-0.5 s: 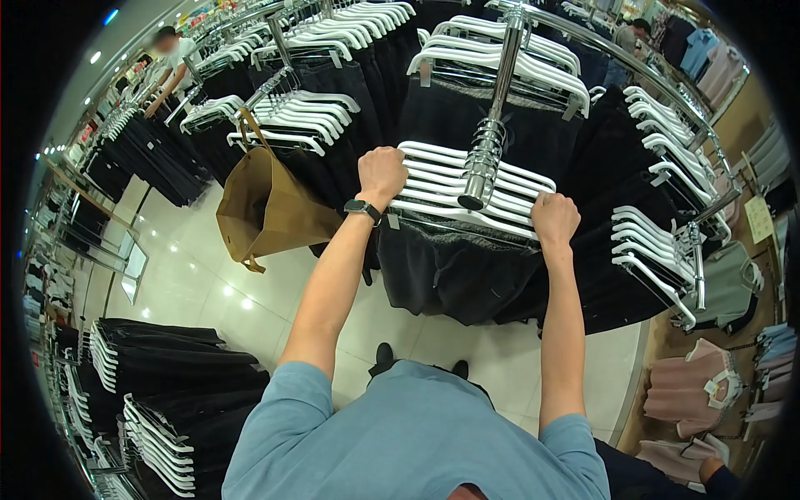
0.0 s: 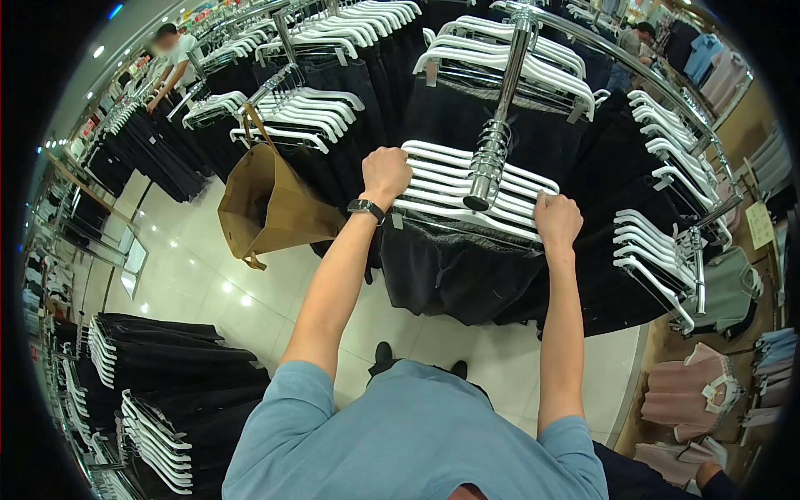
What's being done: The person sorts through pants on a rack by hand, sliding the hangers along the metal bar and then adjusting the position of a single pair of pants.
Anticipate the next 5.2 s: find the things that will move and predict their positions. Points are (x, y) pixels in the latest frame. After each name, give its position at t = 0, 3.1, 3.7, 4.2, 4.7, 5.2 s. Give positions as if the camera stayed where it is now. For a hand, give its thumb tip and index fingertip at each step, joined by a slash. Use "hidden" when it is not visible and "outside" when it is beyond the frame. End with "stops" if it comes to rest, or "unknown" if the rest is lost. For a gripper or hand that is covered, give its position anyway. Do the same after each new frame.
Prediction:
left hand: (400, 165)/(402, 164) (397, 165)/(400, 165) (395, 170)/(398, 170) (395, 171)/(396, 171) (398, 168)/(398, 168) (445, 147)/(442, 140)
right hand: (543, 193)/(548, 207) (542, 194)/(547, 210) (543, 193)/(548, 205) (543, 188)/(548, 201) (541, 192)/(548, 205) (514, 161)/(523, 167)

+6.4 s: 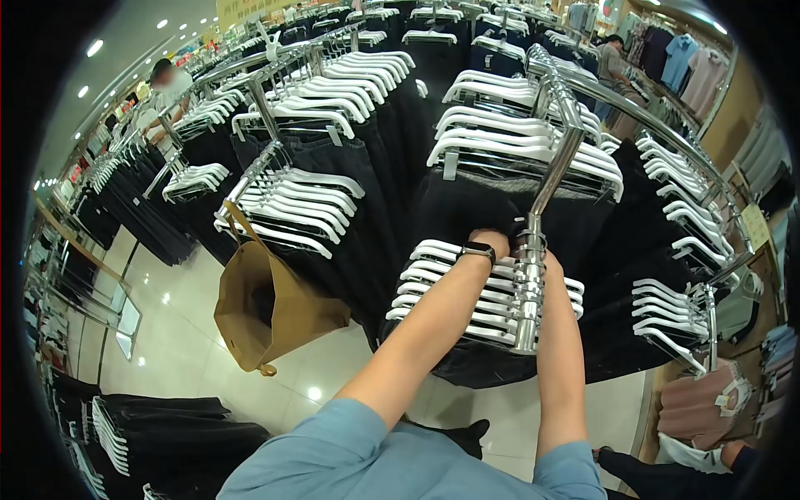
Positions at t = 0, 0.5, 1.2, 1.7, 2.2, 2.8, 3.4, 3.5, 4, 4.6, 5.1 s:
black drawstring pants with gray waistband: (512, 225) (515, 224) (514, 219) (517, 209) stops
left hand: (504, 251)/(498, 246) (524, 241)/(516, 241) (521, 240)/(515, 225) (514, 225)/(508, 204) (506, 218)/(500, 214) (507, 226)/(498, 224) (503, 229)/(497, 232) (503, 230)/(497, 233) (498, 244)/(498, 231) (488, 241)/(493, 227) (499, 237)/(496, 226)
right hand: (517, 242)/(512, 245) (529, 239)/(522, 240) (524, 232)/(521, 231) (520, 230)/(518, 234) (514, 226)/(511, 229) (513, 223)/(511, 225) (503, 223)/(499, 220) (502, 224)/(497, 222) (504, 228)/(495, 229) (504, 235)/(501, 230) (502, 239)/(503, 229)

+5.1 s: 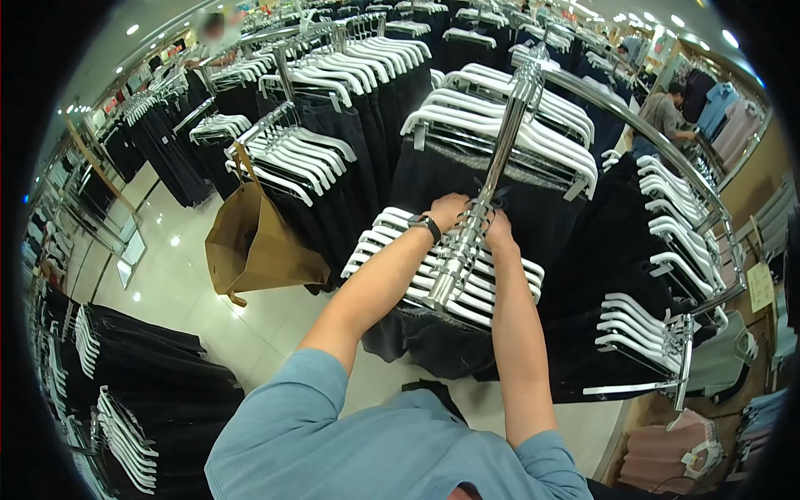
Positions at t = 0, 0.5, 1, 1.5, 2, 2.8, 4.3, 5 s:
black drawstring pants with gray waistband: (488, 192) (486, 194) (490, 196) (487, 198) (475, 194) stops
left hand: (467, 216)/(467, 206) (467, 218)/(470, 208) (482, 219)/(479, 209) (490, 224)/(489, 212) (495, 187)/(498, 193) (485, 162)/(503, 185) (488, 163)/(503, 184) (486, 170)/(494, 182)
right hand: (472, 220)/(476, 212) (483, 214)/(485, 208) (498, 224)/(500, 211) (500, 229)/(503, 213) (510, 198)/(503, 194) (503, 188)/(497, 198) (492, 191)/(496, 211) (504, 182)/(498, 203)

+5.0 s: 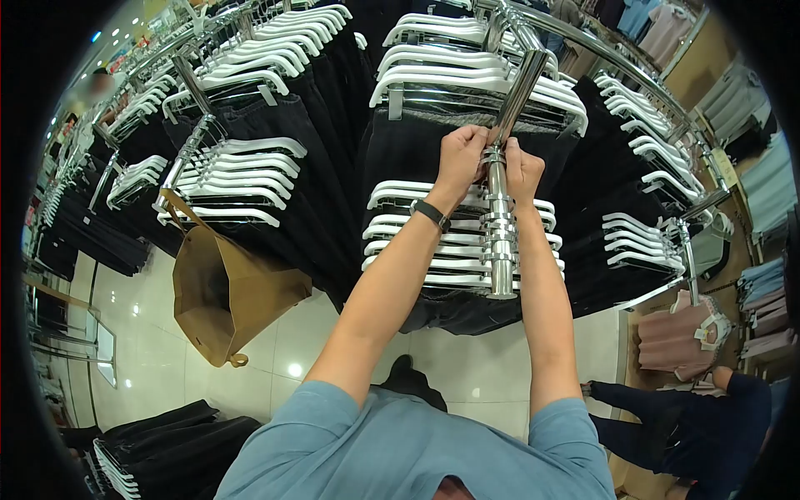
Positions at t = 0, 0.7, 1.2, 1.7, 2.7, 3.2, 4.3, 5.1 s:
black drawstring pants with gray waistband: (472, 152) (482, 161) (495, 164) (496, 164) (489, 164) stops
left hand: (484, 128)/(495, 139) (481, 138)/(489, 135) (467, 140)/(475, 146) (473, 141)/(475, 156) (475, 137)/(474, 168) (480, 137)/(476, 171) (481, 147)/(480, 161) (479, 144)/(477, 163)
right hand: (511, 139)/(504, 160) (505, 156)/(503, 184) (505, 172)/(510, 192) (501, 158)/(508, 184) (498, 158)/(495, 180) stops

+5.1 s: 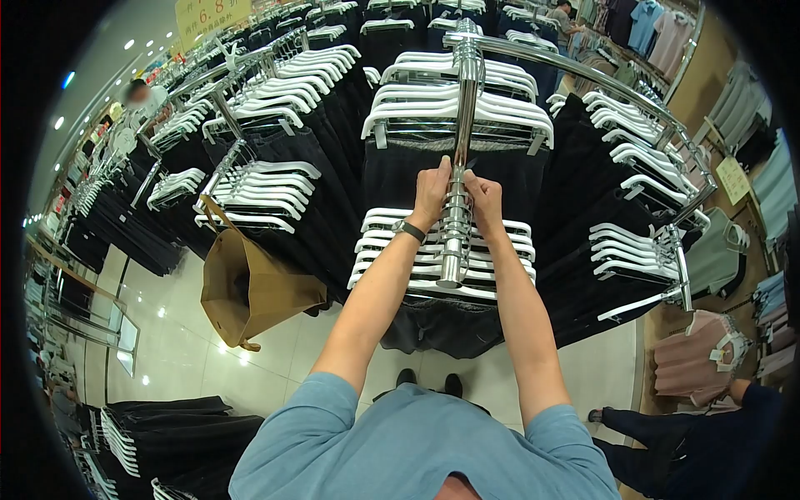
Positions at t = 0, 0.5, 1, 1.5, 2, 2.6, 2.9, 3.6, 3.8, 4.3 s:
left hand: (446, 163)/(449, 180) (451, 170)/(454, 167) (443, 159)/(448, 187) (447, 164)/(450, 179) (443, 159)/(448, 186) (452, 174)/(453, 160) (446, 163)/(449, 180) (451, 170)/(453, 168) (452, 171)/(454, 168) (443, 159)/(445, 185)

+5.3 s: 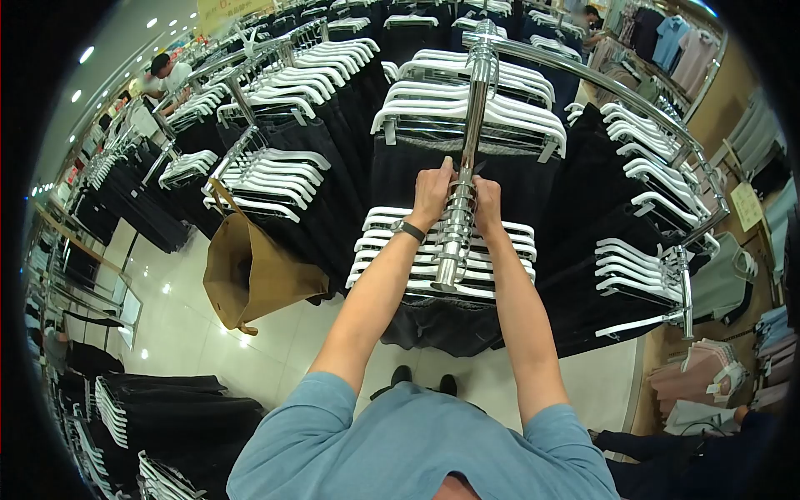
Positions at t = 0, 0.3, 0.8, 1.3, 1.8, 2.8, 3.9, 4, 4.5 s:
left hand: (455, 164)/(453, 182) (457, 172)/(447, 186) (444, 185)/(436, 195) (445, 187)/(436, 195) (449, 186)/(439, 192) (444, 191)/(432, 194) stops
right hand: (476, 173)/(466, 194) (467, 177)/(454, 186) (464, 170)/(450, 181) (454, 169)/(452, 186) (449, 174)/(455, 188) (466, 176)/(452, 184) (446, 188)/(449, 190) (445, 188)/(448, 189) (458, 181)/(450, 188)

